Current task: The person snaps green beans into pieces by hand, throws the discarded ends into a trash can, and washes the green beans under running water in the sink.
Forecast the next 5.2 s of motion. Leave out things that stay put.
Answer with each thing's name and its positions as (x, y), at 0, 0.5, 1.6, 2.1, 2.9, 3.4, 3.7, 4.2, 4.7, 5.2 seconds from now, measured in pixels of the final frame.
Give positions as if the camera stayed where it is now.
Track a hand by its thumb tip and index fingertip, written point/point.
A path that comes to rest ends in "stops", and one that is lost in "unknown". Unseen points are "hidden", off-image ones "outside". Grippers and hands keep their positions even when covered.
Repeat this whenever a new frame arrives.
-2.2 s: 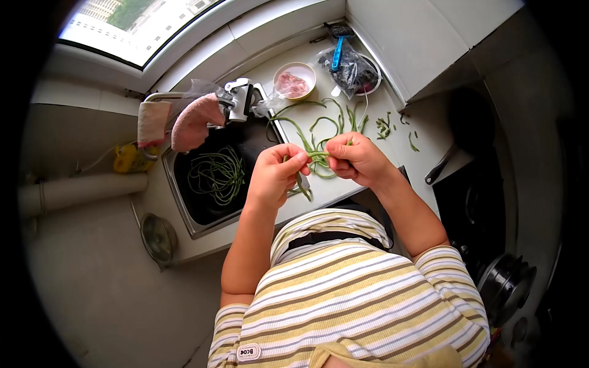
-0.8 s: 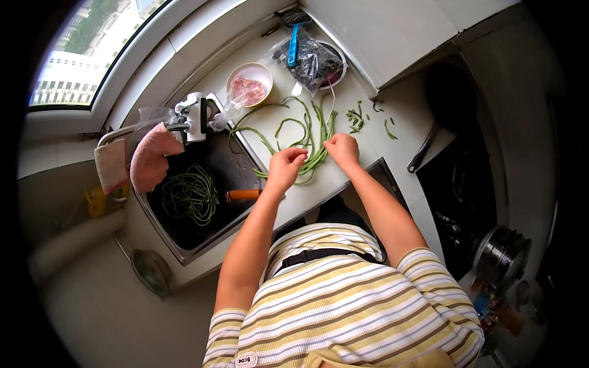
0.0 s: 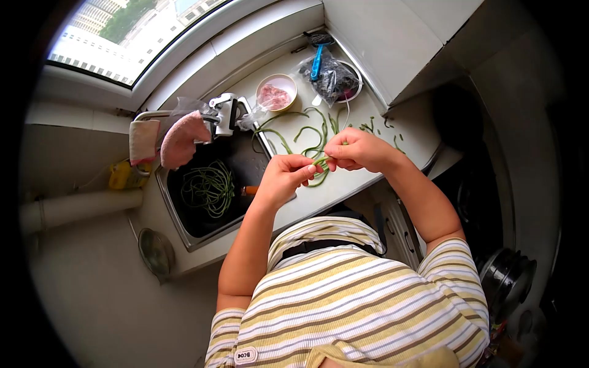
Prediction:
long green bean: (318, 163) (292, 161) (238, 145) (248, 169) (250, 180) (270, 200) (226, 192) hidden hidden hidden
left hand: (316, 167)/(320, 170) (291, 154)/(296, 156) (174, 150)/(182, 154) (183, 153)/(192, 157) (185, 156)/(188, 156) (282, 185)/(278, 184) (246, 182)/(239, 183) (272, 169)/(273, 166) (324, 153)/(323, 148) (330, 161)/(332, 162)
right hand: (326, 154)/(336, 168) (300, 155)/(308, 155) (301, 170)/(307, 182) (259, 164)/(257, 149) (292, 178)/(302, 192) (282, 178)/(293, 183) (297, 170)/(302, 177) (338, 156)/(343, 160) (326, 163)/(332, 165) (339, 131)/(351, 146)

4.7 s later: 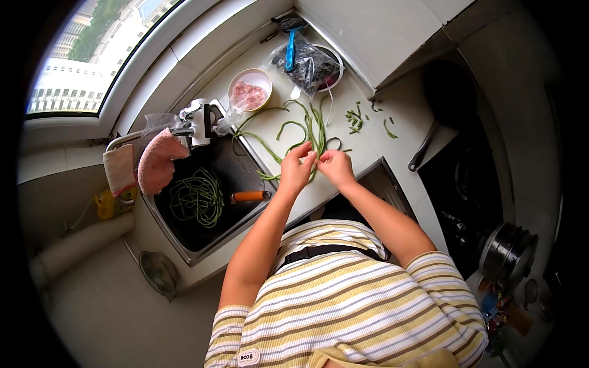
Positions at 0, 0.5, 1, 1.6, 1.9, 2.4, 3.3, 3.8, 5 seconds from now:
long green bean: (318, 147) (321, 154) (286, 171) (248, 180) (259, 166) (246, 183) (258, 195) (180, 209) hidden
left hand: (311, 153)/(309, 147) (320, 171)/(322, 171) (273, 153)/(278, 154) (174, 148)/(180, 145) (132, 172)/(138, 168) (125, 216)/(129, 214) (255, 206)/(252, 200) (193, 209)/(190, 207) (286, 169)/(298, 173)
right hand: (315, 162)/(322, 162) (327, 139)/(342, 154) (283, 157)/(299, 159) (263, 190)/(259, 186) (281, 178)/(285, 176) (309, 162)/(323, 170) (279, 172)/(290, 187) (342, 147)/(339, 153) (325, 177)/(322, 182)

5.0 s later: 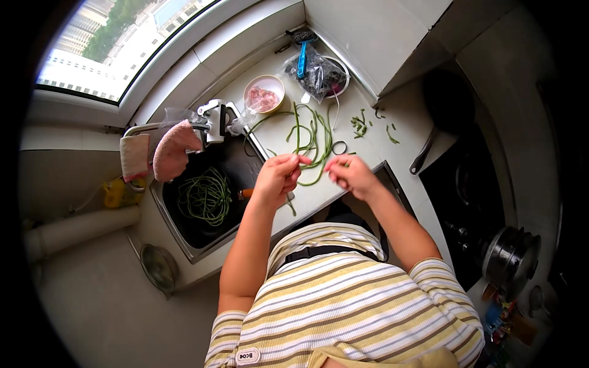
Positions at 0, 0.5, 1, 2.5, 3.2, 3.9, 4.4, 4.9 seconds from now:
long green bean: (296, 156) (283, 190) (286, 190) (253, 188) (228, 185) (230, 189) hidden hidden
long dark green bean: (267, 117) (267, 117) (267, 117) (267, 117) (267, 117) (267, 117) (261, 121) (286, 137)
left hand: (296, 155)/(306, 159) (283, 194)/(286, 210) (278, 169)/(281, 183) (193, 168)/(199, 163) (167, 180)/(172, 176) (242, 183)/(243, 186) (253, 137)/(252, 131) (281, 136)/(278, 132)
right hand: (330, 167)/(328, 171) (324, 148)/(341, 165) (317, 129)/(319, 140) (301, 203)/(305, 210) (298, 157)/(308, 175) (296, 147)/(297, 152) (313, 122)/(314, 135) (329, 116)/(324, 124)

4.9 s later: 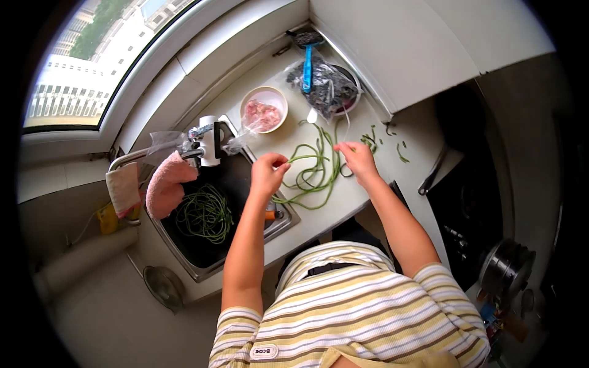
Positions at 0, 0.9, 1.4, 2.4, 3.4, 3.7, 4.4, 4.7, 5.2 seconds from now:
long dark green bean: (291, 160) (292, 227) (284, 210) (296, 203) (202, 220) hidden hidden hidden hidden
long curved green bean: (317, 153) (317, 153) (317, 153) (317, 153) (317, 153) (317, 153) (317, 180) (292, 204) (315, 219)
left hand: (287, 166)/(284, 161) (282, 213)/(290, 214) (218, 207)/(224, 211) (288, 221)/(286, 202) (200, 208)/(195, 204) (283, 182)/(284, 177) (309, 186)/(311, 185) (283, 205)/(288, 209) (291, 218)/(284, 196)
right hand: (341, 143)/(335, 150) (309, 166)/(317, 176) (299, 226)/(305, 242) (305, 227)/(314, 231) (342, 180)/(341, 182) (346, 170)/(348, 183) (349, 157)/(341, 166) (311, 173)/(295, 184) (304, 209)/(315, 216)

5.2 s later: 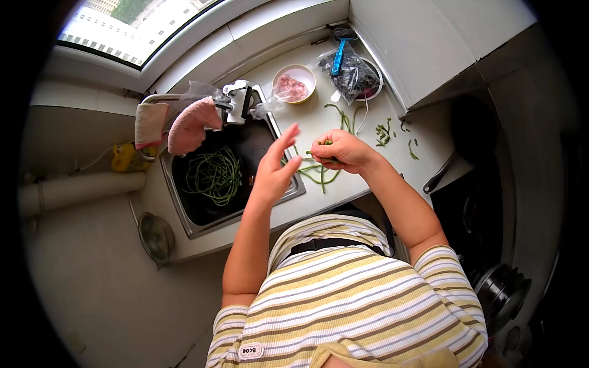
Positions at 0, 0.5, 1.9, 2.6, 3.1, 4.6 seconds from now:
long curved green bean: (320, 164) (311, 166) (265, 173) (248, 167) (260, 174) (233, 168)
left hand: (299, 155)/(297, 135) (306, 162)/(304, 165) (157, 170)/(162, 170) (254, 157)/(255, 164) (262, 171)/(261, 178) (216, 153)/(221, 154)
right hand: (312, 149)/(321, 159) (322, 140)/(327, 150) (323, 169)/(325, 176) (312, 156)/(320, 177) (303, 134)/(300, 162) (341, 140)/(340, 140)

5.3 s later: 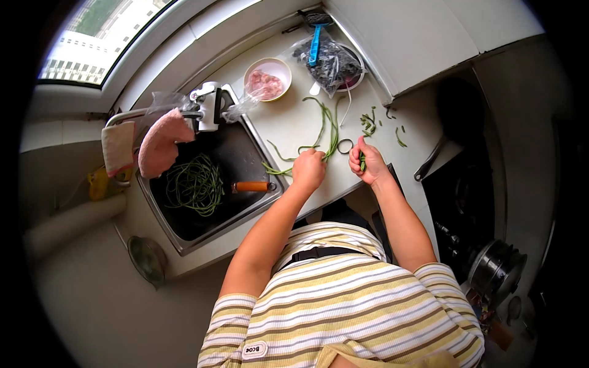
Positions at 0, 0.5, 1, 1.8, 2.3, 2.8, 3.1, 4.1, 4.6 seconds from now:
long green bean: (331, 140) (331, 141) (335, 142) (454, 210) (359, 215) (337, 194) (306, 168) (266, 215) (258, 224)
left hand: (324, 164)/(323, 160) (311, 170)/(307, 168) (315, 162)/(313, 154) (381, 150)/(384, 155) (317, 132)/(327, 133) (232, 106)/(243, 100) (114, 145)/(123, 147) (281, 171)/(280, 168) (265, 185)/(263, 188)
right hand: (364, 135)/(358, 155) (346, 150)/(345, 157) (329, 122)/(334, 123) (407, 140)/(414, 157) (340, 129)/(351, 138) (299, 165)/(297, 172) (313, 151)/(313, 147) (290, 170)/(295, 173) (289, 148)/(298, 160)

